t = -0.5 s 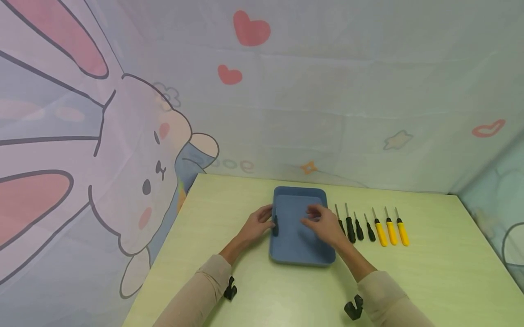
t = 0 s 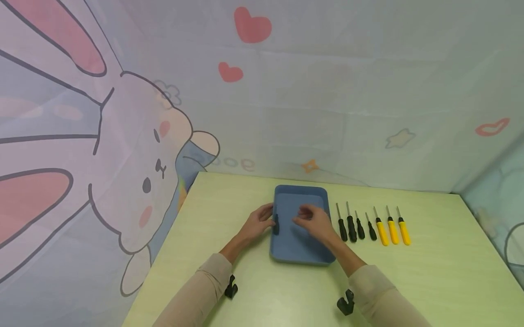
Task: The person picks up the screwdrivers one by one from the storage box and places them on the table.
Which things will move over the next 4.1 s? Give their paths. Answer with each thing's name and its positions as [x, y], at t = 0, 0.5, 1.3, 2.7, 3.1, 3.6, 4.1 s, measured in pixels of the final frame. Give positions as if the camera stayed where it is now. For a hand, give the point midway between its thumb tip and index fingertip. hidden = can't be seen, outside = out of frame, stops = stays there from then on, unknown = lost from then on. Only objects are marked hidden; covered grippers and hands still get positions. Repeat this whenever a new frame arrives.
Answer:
small black-handled screwdriver: [276, 223] [276, 223] [277, 220] [282, 219] [290, 218] [300, 217] [307, 217]
right hand: [293, 210] [283, 214] [275, 217] [280, 218] [288, 218] [298, 215] [305, 215]

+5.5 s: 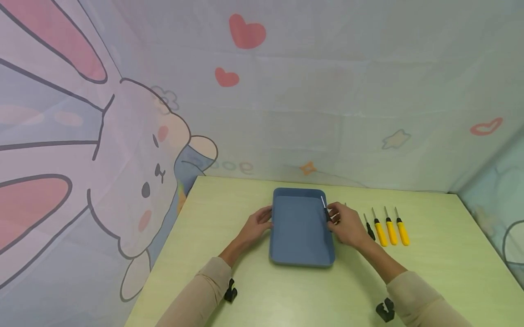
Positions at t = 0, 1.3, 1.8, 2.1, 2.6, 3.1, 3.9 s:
small black-handled screwdriver: [327, 213] [358, 210] [368, 210] [376, 210] [392, 213] [404, 219] [413, 227]
right hand: [322, 212] [350, 209] [360, 208] [367, 208] [383, 212] [396, 217] [406, 224]

